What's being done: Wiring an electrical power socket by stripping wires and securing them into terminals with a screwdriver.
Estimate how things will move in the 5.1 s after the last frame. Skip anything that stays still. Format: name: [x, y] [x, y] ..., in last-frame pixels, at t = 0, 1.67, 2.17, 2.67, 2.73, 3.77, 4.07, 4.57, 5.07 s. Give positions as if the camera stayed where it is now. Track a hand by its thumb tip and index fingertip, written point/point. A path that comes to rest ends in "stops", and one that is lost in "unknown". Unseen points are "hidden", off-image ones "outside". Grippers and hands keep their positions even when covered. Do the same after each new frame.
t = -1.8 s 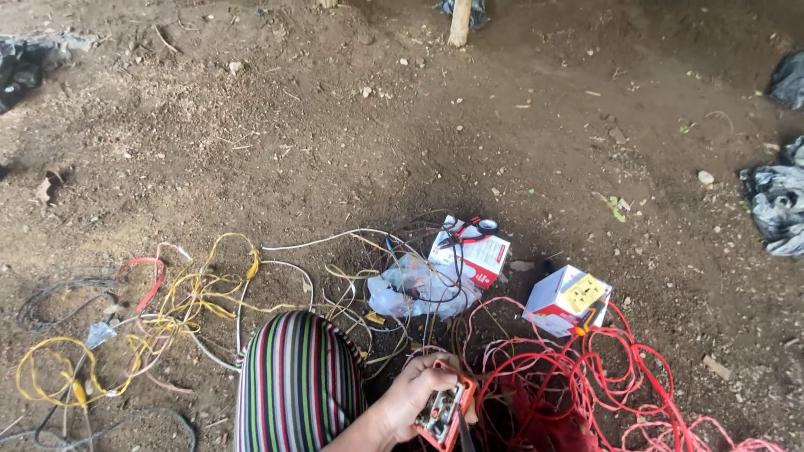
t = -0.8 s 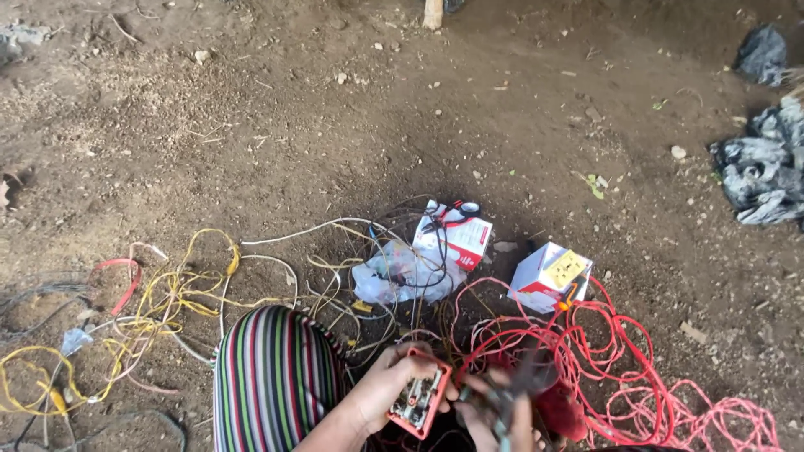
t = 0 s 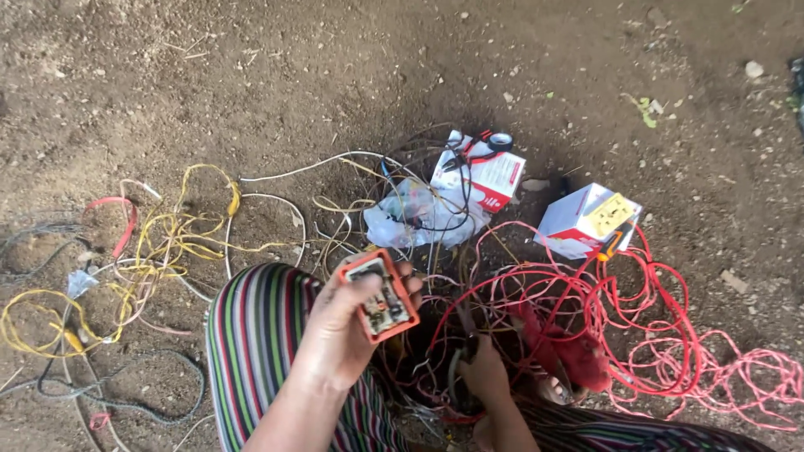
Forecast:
orange socket base: [379, 296] [381, 326] [387, 332] [387, 336] [394, 327] [392, 304] [392, 307] [413, 312] [384, 304]
yellow socket faceplate: [609, 215] [609, 215] [609, 215] [609, 215] [609, 215] [616, 220] [628, 221] [623, 221] [448, 300]
left hand: [379, 281]/[386, 253] [331, 279]/[394, 283] [337, 282]/[404, 287] [326, 292]/[402, 289] [328, 288]/[404, 286] [357, 283]/[404, 288] [357, 287]/[408, 291] [350, 281]/[400, 279] [313, 287]/[381, 255]

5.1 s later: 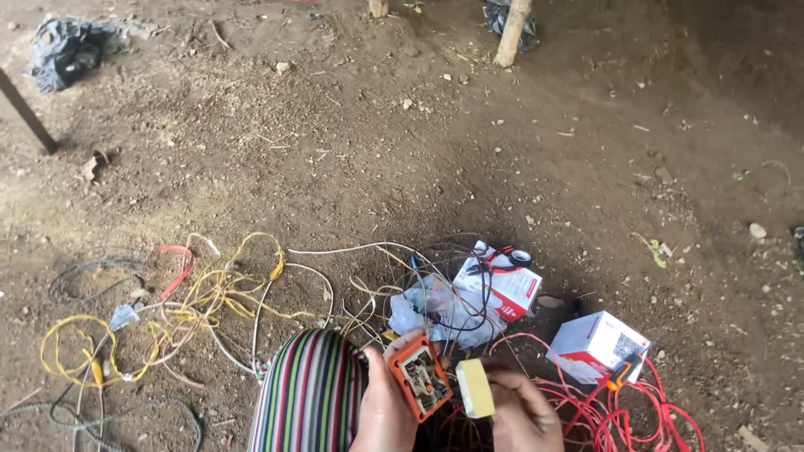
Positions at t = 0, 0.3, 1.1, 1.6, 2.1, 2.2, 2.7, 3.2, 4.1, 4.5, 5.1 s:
orange socket base: [420, 375] [423, 388] [447, 430] [452, 430] [449, 423] [449, 428] [417, 414] [409, 404] [407, 390] [405, 384] [418, 408]
yellow socket faceplate: [474, 388] [462, 397] [481, 420] [504, 417] [474, 422] [465, 422] [439, 417] [436, 407] [436, 403] [435, 403] [442, 408]
left hand: [364, 348]/[422, 332] [370, 352]/[432, 340] [434, 360]/[475, 390] [447, 408]/[478, 397] [448, 396]/[473, 391] [446, 381]/[474, 390] [437, 408]/[452, 374] [432, 387]/[437, 363] [387, 372]/[439, 362] [430, 376]/[437, 360] [435, 369]/[452, 361]
right hand: [495, 394]/[486, 382] [482, 405]/[476, 392] [505, 419]/[496, 414] [531, 413]/[521, 409] [496, 429]/[487, 421] [486, 430]/[475, 420] [463, 438]/[464, 402] outside/[456, 419] [431, 447]/[459, 400] [426, 448]/[456, 401] [454, 436]/[455, 420]

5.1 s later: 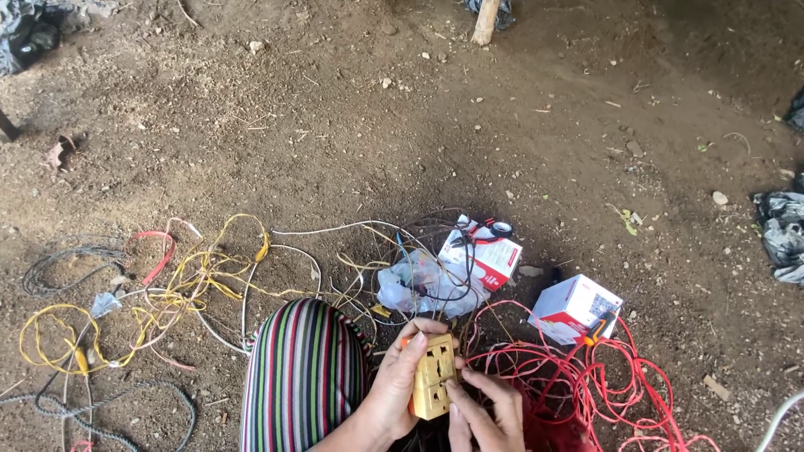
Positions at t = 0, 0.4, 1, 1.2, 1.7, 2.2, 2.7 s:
orange socket base: [411, 377] [414, 379] [402, 349] hidden hidden hidden hidden
yellow socket faceplate: [435, 375] [434, 374] [428, 369] [416, 356] [344, 319] [337, 321] [333, 331]
left hand: [427, 338]/[442, 332] [421, 330]/[440, 330] [444, 352]/[435, 327] [416, 333]/[411, 309] [326, 292]/[334, 276] [320, 295]/[331, 280] [317, 303]/[327, 287]
right hand: [446, 402]/[447, 387] [443, 404]/[444, 385] [445, 407]/[444, 380] [475, 399]/[480, 365] [483, 422]/[484, 418] [430, 448]/[432, 445] [490, 386]/[493, 385]

